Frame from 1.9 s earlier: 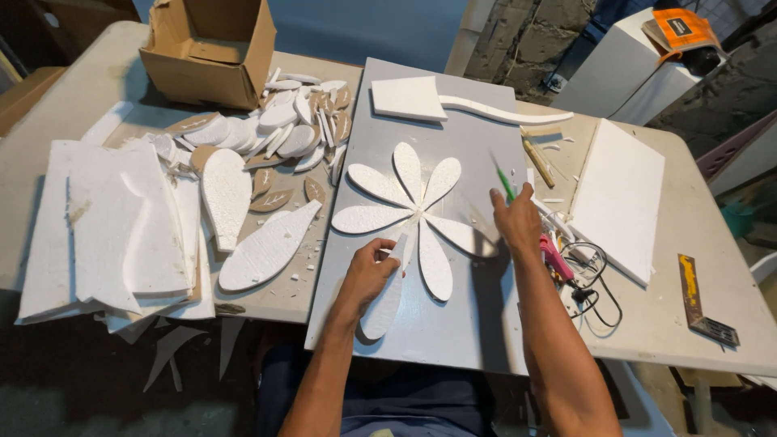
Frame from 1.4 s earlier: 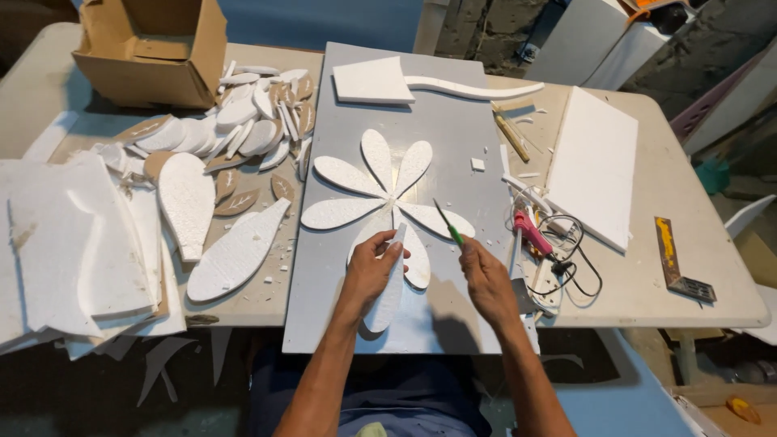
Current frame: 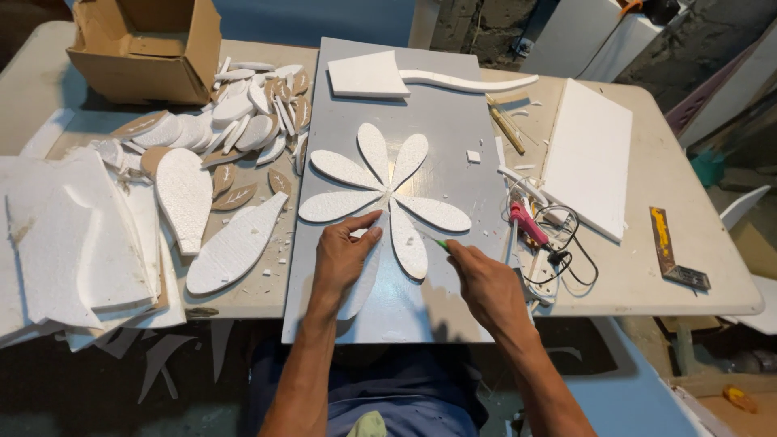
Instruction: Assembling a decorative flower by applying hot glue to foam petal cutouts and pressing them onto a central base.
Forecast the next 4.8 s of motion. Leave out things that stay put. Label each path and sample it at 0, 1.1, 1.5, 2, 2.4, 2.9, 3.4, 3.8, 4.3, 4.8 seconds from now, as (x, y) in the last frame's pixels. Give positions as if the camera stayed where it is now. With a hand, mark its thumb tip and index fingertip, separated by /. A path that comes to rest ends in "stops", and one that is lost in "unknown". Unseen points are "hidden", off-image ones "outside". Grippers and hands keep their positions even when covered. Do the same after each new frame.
green utility knife: (442, 243) (397, 227) (396, 224) (409, 230) (393, 216) (391, 210) (386, 211) (409, 209) (503, 234) (503, 234)
white foam petal: (363, 273) (378, 260) (377, 260) (373, 258) (377, 253) (374, 245) (373, 245) (377, 246) (384, 253) (421, 258)
left hand: (378, 231)/(377, 211) (383, 222)/(378, 200) (384, 222)/(379, 200) (380, 220)/(373, 204) (378, 217)/(373, 206) (378, 214)/(375, 205) (376, 217)/(375, 207) (381, 220)/(372, 216) (396, 230)/(386, 213) (410, 246)/(411, 241)
right hand: (453, 261)/(442, 242) (397, 245)/(398, 223) (396, 245)/(397, 223) (409, 245)/(407, 231) (393, 235)/(392, 225) (392, 228)/(386, 224) (386, 225)/(376, 232) (411, 226)/(404, 220) (450, 243)/(463, 218) (440, 286)/(421, 259)

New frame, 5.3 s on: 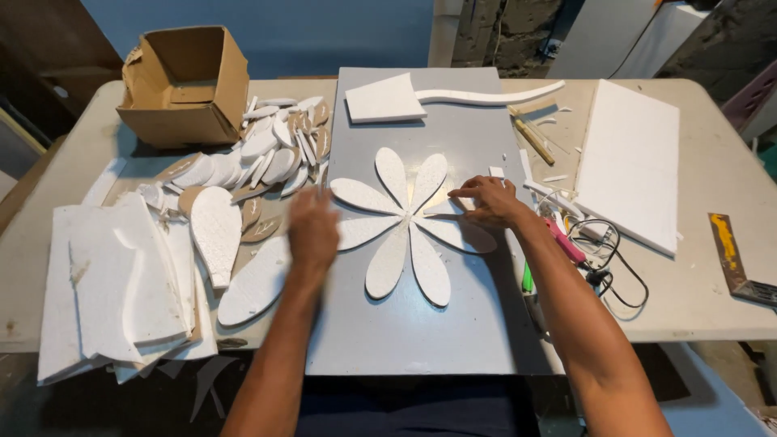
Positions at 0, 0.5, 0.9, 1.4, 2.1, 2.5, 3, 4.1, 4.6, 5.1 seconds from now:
white foam petal: (454, 206) (456, 211) (454, 212) (457, 208) (430, 248) (427, 237) (425, 241) (419, 245) stops
pink hot glue gun: (563, 240) (563, 240) (563, 240) (563, 240) (556, 229) (589, 215) (467, 190) (463, 179) (454, 174) (462, 180)
left hand: (334, 212)/(330, 191) (412, 227)/(413, 218) (413, 227)/(413, 218) (414, 223)/(414, 219) (430, 224)/(421, 211) (424, 216)/(412, 205) (425, 221)/(416, 206) (425, 227)/(415, 208) stops
right hand: (463, 216)/(450, 195) (452, 212)/(446, 200) (449, 213)/(441, 203) (475, 220)/(455, 200) (561, 238)/(566, 218) (583, 228)/(592, 212) (467, 182)/(466, 193) (456, 175)/(461, 187) (447, 172)/(462, 188) (455, 177)/(468, 192)

